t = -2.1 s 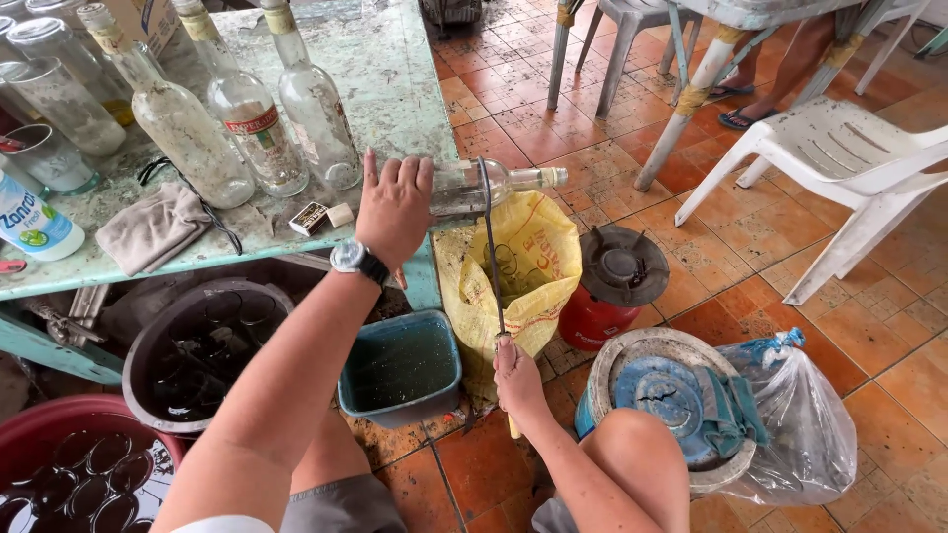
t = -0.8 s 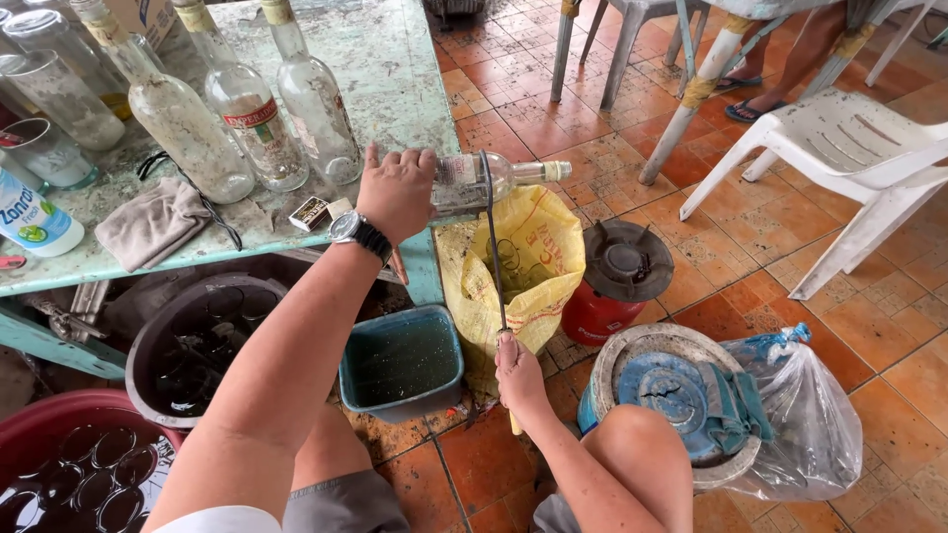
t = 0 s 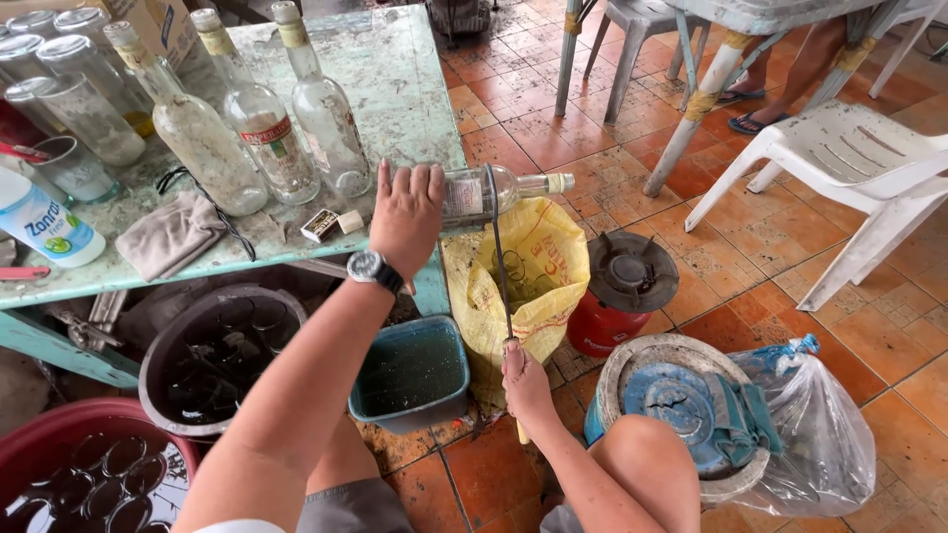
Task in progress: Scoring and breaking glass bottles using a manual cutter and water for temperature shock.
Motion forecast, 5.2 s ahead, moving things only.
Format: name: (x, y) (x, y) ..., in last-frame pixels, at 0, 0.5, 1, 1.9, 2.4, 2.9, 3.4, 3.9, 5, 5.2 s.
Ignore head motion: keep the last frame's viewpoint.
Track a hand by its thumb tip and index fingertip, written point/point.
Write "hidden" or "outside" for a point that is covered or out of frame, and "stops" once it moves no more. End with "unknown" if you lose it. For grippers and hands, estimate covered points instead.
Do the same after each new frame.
left hand: (429, 214)/(435, 173) (432, 223)/(436, 171) (429, 205)/(441, 166) (443, 215)/(439, 174) (436, 209)/(433, 176) (435, 228)/(436, 169) stops

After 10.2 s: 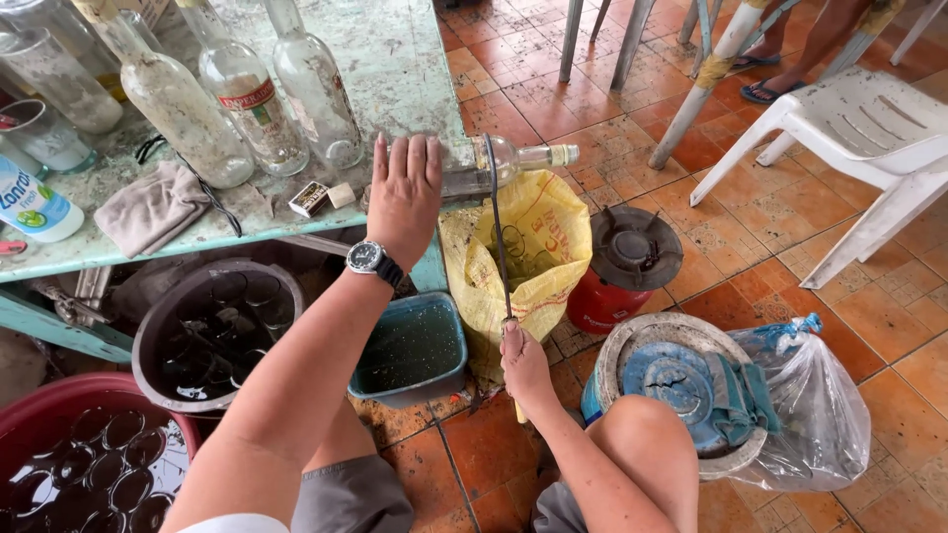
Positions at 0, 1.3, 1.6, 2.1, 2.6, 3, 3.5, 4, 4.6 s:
left hand: (423, 196)/(431, 145) (428, 194)/(430, 143) (432, 203)/(428, 139) (434, 195)/(430, 147) (429, 184)/(431, 138) (428, 190)/(432, 142) (438, 185)/(438, 143) (442, 202)/(430, 141) (438, 200)/(428, 142)

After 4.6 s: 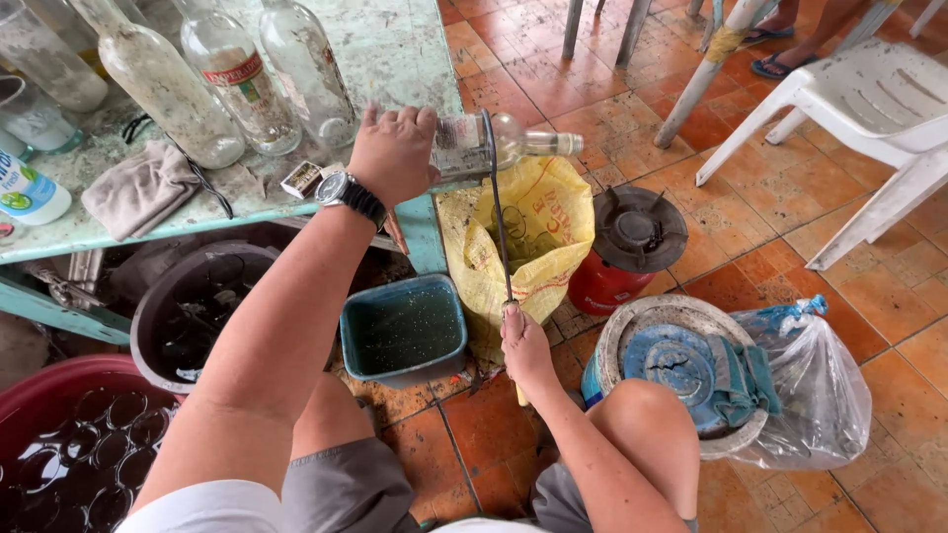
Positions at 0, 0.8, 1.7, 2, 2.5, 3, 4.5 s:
clear glass bottle: (458, 141) (428, 145) (451, 205) (431, 305) (396, 337) (381, 333) (378, 329)
metal loop rod with wooden handle: (504, 261) (531, 261) (722, 250) (668, 293) (652, 294) (648, 290) hidden
left hand: (433, 178)/(423, 117) (412, 193)/(417, 114) (439, 262)/(405, 197) (420, 352)/(395, 297) (388, 371)/(365, 328) (373, 369)/(350, 327) (376, 361)/(343, 322)
right hand: (515, 306)/(503, 335) (538, 299)/(514, 328) (729, 350)/(731, 329) (682, 373)/(688, 364) (661, 354)/(674, 345) (653, 353)/(666, 347) (565, 316)/(565, 306)

